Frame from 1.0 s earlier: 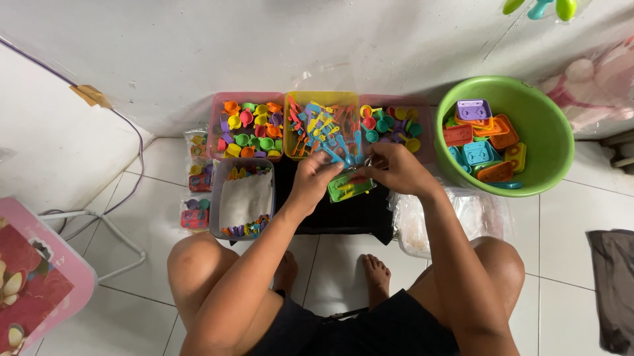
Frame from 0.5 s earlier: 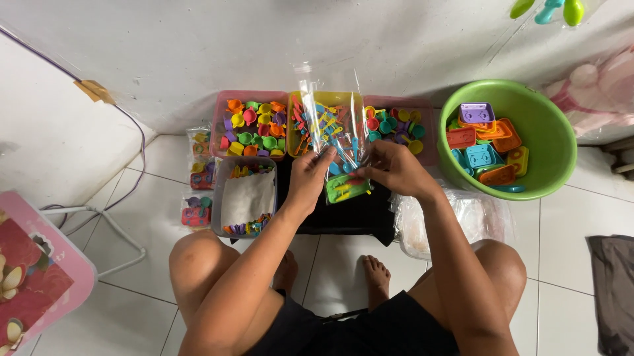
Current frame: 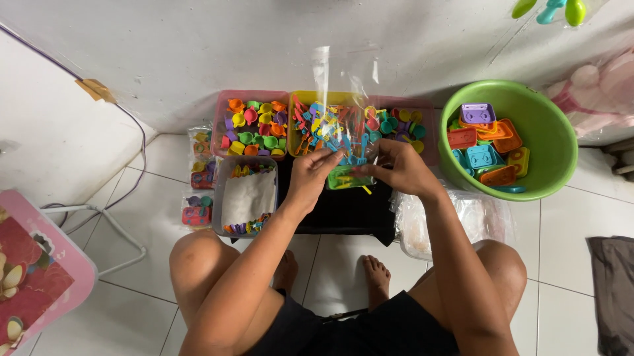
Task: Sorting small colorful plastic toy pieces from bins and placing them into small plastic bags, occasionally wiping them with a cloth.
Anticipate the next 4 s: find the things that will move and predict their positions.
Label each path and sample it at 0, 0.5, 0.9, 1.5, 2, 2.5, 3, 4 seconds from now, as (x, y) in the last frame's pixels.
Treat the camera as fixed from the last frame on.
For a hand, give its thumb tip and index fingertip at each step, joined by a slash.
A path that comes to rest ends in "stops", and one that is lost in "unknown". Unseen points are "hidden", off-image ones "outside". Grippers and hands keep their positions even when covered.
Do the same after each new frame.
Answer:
clear plastic bag with green toy tray and blue utensils: (349, 133) (342, 134) (346, 145) (342, 143) (338, 142) (334, 142) (333, 144) (321, 140)
left hand: (347, 151)/(346, 153) (337, 151)/(335, 155) (332, 142)/(340, 148) (333, 143)/(341, 146) (327, 145)/(329, 148) (330, 141)/(330, 140) (335, 139)/(336, 142) (318, 129)/(319, 136)
right hand: (362, 173)/(364, 161) (359, 174)/(363, 162) (359, 169)/(366, 159) (358, 153)/(360, 151) (365, 148)/(360, 147) (362, 153)/(357, 149) (362, 148)/(357, 155) (360, 146)/(354, 150)

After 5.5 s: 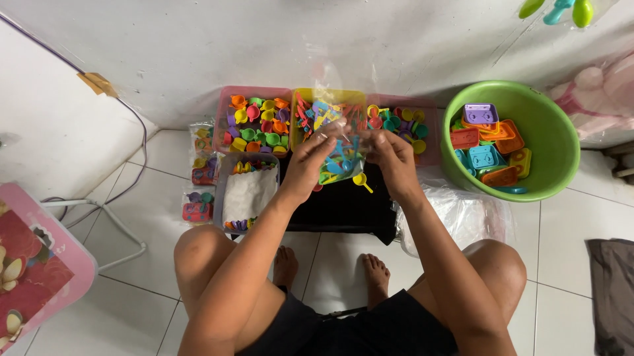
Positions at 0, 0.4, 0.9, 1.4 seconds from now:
clear plastic bag with green toy tray and blue utensils: (340, 133) (370, 134) (373, 145) (374, 146)
left hand: (338, 139)/(349, 129) (352, 151)/(358, 157) (353, 165)/(363, 154) (358, 163)/(365, 156)
right hand: (378, 134)/(361, 133) (377, 135)/(375, 135) (381, 132)/(379, 140) (386, 136)/(385, 133)

